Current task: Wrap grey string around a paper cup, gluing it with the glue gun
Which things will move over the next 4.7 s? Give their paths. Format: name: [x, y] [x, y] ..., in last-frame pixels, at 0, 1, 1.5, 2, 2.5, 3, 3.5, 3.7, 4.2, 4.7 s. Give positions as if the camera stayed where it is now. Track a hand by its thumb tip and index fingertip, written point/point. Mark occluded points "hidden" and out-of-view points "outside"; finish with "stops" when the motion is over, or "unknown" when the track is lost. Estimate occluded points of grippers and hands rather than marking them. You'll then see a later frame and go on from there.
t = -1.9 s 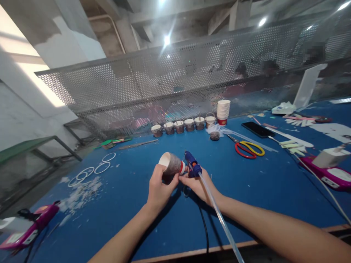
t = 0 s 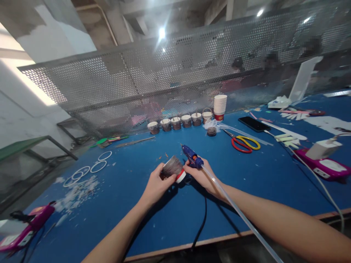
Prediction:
string-wrapped paper cup: [174, 169] [174, 171] [175, 168] [175, 166] [167, 163] [163, 161] [169, 165] stops
blue glue gun: [193, 157] [193, 157] [195, 156] [193, 158] [191, 171] [234, 177] [197, 171] [194, 172] [195, 176] [197, 173]
grey string: [184, 169] [183, 170] [184, 169] [183, 171] [176, 177] [187, 175] [185, 182] stops
left hand: [176, 175]/[172, 174] [166, 165]/[169, 173] [172, 169]/[173, 166] [174, 174]/[171, 172] [172, 170]/[167, 169] [169, 167]/[165, 166] [174, 172]/[171, 169] [176, 173]/[174, 169] stops
right hand: [184, 167]/[187, 166] [183, 169]/[185, 169] [183, 167]/[186, 168] [183, 167]/[185, 169] [181, 184]/[181, 181] [210, 183]/[212, 180] [191, 180]/[202, 183] [190, 181]/[200, 182] [191, 184]/[201, 185] [194, 179]/[202, 183]

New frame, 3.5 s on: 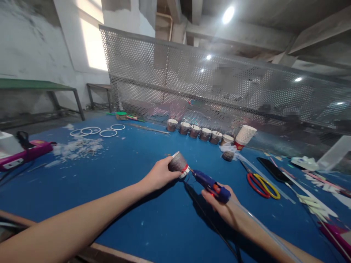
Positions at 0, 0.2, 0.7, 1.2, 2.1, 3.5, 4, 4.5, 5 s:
string-wrapped paper cup: [179, 164] [179, 165] [180, 164] [181, 164] [182, 165] [183, 165] [183, 166] [189, 165] [187, 169]
blue glue gun: [211, 185] [206, 185] [205, 189] [208, 187] [211, 191] [217, 183] [218, 182] [215, 172] [216, 173]
grey string: [189, 190] [189, 192] [187, 188] [189, 189] [189, 190] [196, 201] [198, 204] stops
left hand: [182, 174]/[180, 169] [184, 175]/[183, 171] [184, 175]/[183, 170] [185, 176]/[184, 168] [183, 177]/[184, 169] [180, 176]/[183, 167] [181, 177]/[183, 168] [189, 176]/[187, 173] [189, 179]/[184, 177]
right hand: [202, 191]/[211, 201] [199, 191]/[209, 199] [198, 196]/[208, 203] [202, 192]/[209, 202] [203, 196]/[214, 206] [208, 188]/[220, 203] [208, 187]/[219, 202] [197, 181]/[199, 171] [201, 179]/[204, 181]

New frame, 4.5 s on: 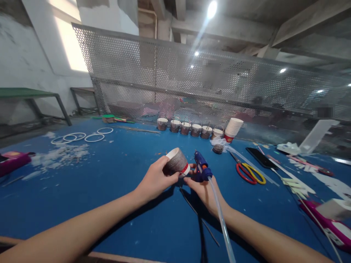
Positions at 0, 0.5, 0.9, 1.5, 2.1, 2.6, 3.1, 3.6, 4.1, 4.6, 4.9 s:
string-wrapped paper cup: [177, 162] [176, 166] [178, 171] [178, 170] [179, 172] [182, 169] [179, 171] [177, 168] [170, 158] stops
blue glue gun: [202, 166] [203, 167] [203, 165] [202, 167] [203, 166] [205, 167] [201, 169] [206, 170] [203, 179] [202, 181] [202, 182]
grey string: [190, 200] [188, 200] [191, 203] [191, 203] [192, 205] [190, 201] [188, 187] [188, 192] [184, 180] stops
left hand: [178, 173]/[176, 170] [178, 176]/[173, 175] [180, 179]/[177, 176] [180, 180]/[178, 177] [177, 171]/[171, 178] [177, 171]/[183, 170] [181, 180]/[178, 173] [179, 178]/[175, 171] [173, 167]/[168, 163] [175, 170]/[166, 166] [174, 170]/[166, 166]
right hand: [184, 177]/[187, 167] [188, 174]/[192, 176] [188, 172]/[192, 174] [188, 174]/[191, 175] [187, 176]/[192, 177] [189, 173]/[190, 172] [188, 176]/[191, 176] [192, 177]/[192, 176] [193, 185]/[202, 203] [191, 188]/[203, 204] [191, 188]/[204, 204]

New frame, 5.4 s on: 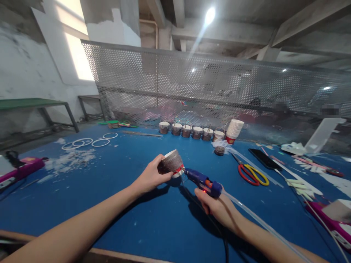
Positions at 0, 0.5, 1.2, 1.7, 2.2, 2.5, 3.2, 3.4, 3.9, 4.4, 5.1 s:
string-wrapped paper cup: [172, 163] [173, 163] [173, 163] [173, 164] [179, 163] [179, 165] [180, 172] [180, 172] [180, 175] [180, 175] [183, 171]
blue glue gun: [204, 183] [205, 182] [203, 185] [206, 178] [207, 170] [205, 170] stops
grey string: [183, 183] [182, 184] [182, 184] [185, 193] [190, 184] [187, 179] [189, 181] [190, 180] [190, 180] [191, 180] [192, 177]
left hand: [174, 173]/[169, 167] [173, 175]/[169, 168] [173, 175]/[169, 168] [173, 175]/[168, 168] [180, 174]/[173, 169] [182, 175]/[173, 173] [183, 179]/[174, 179] [183, 180]/[174, 178] [180, 174]/[174, 177] [177, 170]/[173, 175] [185, 181]/[182, 168]
right hand: [192, 188]/[206, 205] [195, 188]/[207, 206] [192, 192]/[205, 207] [197, 184]/[206, 202] [190, 178]/[195, 177] [187, 178]/[192, 179] [190, 178]/[193, 179] [191, 177]/[193, 179] [191, 178]/[194, 179] [192, 177]/[195, 179] [192, 175]/[193, 172]

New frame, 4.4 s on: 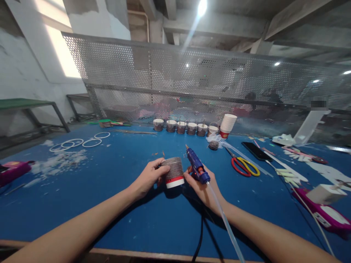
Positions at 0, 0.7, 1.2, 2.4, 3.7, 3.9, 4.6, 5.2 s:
string-wrapped paper cup: [174, 172] [176, 167] [166, 158] [166, 159] [166, 158] [166, 159] [169, 162] [173, 168]
blue glue gun: [198, 166] [198, 164] [202, 173] [194, 178] [194, 180] [196, 177] [204, 169] [195, 167]
grey string: [184, 175] [186, 173] [177, 177] [181, 181] [180, 180] [179, 180] [184, 176] [184, 175]
left hand: [171, 167]/[167, 172] [179, 177]/[176, 165] [169, 166]/[161, 163] [170, 167]/[161, 164] [169, 167]/[161, 165] [168, 167]/[161, 164] [171, 168]/[163, 165] [177, 175]/[168, 173]
right hand: [185, 173]/[189, 174] [186, 171]/[187, 168] [190, 176]/[200, 193] [186, 183]/[197, 197] [185, 185]/[196, 199] [187, 183]/[197, 198] [191, 173]/[195, 187] [184, 174]/[188, 177]

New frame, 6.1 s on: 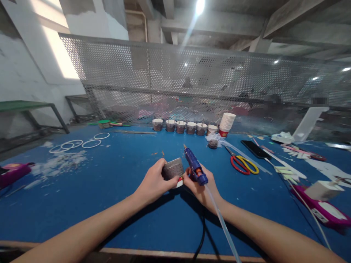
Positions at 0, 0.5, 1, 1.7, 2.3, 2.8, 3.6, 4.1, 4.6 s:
string-wrapped paper cup: [173, 170] [173, 170] [174, 167] [174, 164] [170, 158] [171, 158] [173, 164] [167, 157] [167, 156]
blue glue gun: [196, 167] [194, 166] [198, 164] [198, 166] [195, 167] [197, 166] [195, 165] [202, 169] [192, 176]
left hand: [176, 176]/[166, 174] [177, 176]/[167, 174] [171, 168]/[166, 169] [173, 172]/[174, 158] [173, 168]/[168, 158] [174, 167]/[167, 161] [176, 171]/[170, 169] [171, 163]/[164, 159] [171, 163]/[166, 156]
right hand: [184, 174]/[188, 175] [184, 175]/[187, 176] [186, 170]/[188, 173] [187, 172]/[186, 170] [184, 175]/[186, 173] [183, 175]/[185, 170] [183, 172]/[187, 173] [188, 173]/[190, 179] [183, 182]/[192, 192]

